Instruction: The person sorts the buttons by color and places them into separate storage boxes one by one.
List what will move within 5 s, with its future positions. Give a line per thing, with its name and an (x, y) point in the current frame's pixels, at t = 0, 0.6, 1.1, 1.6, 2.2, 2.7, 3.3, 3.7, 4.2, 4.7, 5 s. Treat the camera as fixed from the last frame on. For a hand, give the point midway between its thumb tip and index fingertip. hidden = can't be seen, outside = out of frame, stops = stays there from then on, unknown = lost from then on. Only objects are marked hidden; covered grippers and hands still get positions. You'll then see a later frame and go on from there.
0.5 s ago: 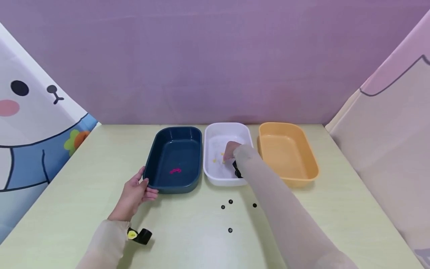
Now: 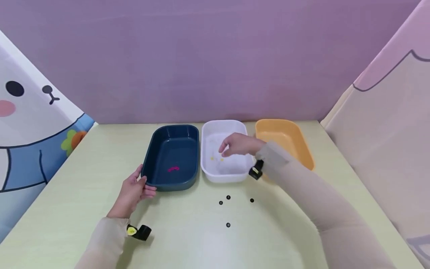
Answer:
small black button: (252, 200) (252, 200) (252, 200) (252, 200) (267, 188) (273, 136) (270, 145) (269, 148) (268, 153) stops
right hand: (220, 155) (253, 193) (253, 202) (252, 203) (266, 188) (273, 140) (274, 146) (273, 149) (275, 145) (251, 161) (236, 211)

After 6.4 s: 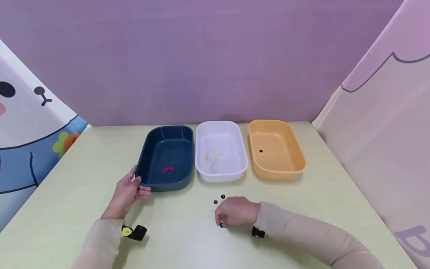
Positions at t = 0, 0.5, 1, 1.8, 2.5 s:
small black button: (222, 225) (235, 227) (262, 210) (286, 196) (287, 158)
right hand: (221, 227) (237, 225) (262, 212) (287, 197) (288, 162)

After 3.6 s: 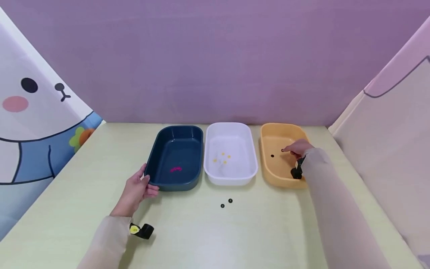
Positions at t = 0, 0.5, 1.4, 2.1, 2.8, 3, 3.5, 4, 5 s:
small black button: (230, 200) (230, 200) (230, 200) (230, 200) (230, 200) (230, 200) (230, 200) (238, 205) (285, 203)
right hand: (286, 153) (283, 156) (281, 150) (250, 180) (230, 201) (230, 203) (230, 204) (241, 207) (286, 206)

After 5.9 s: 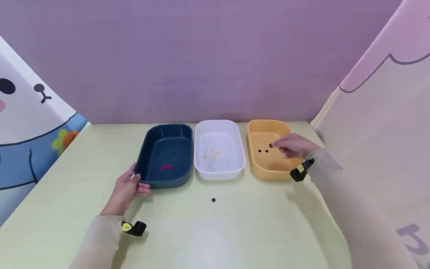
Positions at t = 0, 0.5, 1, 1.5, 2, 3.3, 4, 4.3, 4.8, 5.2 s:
small black button: (271, 145) (267, 142) (264, 148) (264, 152) (261, 154) stops
small black button: (214, 200) (214, 200) (214, 200) (214, 200) (214, 200) (214, 200) (213, 200) (213, 198) (217, 199) (240, 195)
right hand: (271, 148) (267, 144) (267, 150) (267, 153) (266, 151) (228, 174) (212, 203) (212, 202) (216, 204) (239, 195)

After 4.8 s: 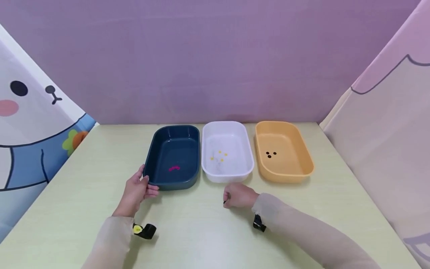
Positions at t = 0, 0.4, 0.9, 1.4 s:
small black button: (224, 202) (248, 199) (275, 150) (274, 153)
right hand: (224, 207) (248, 199) (276, 152) (275, 156)

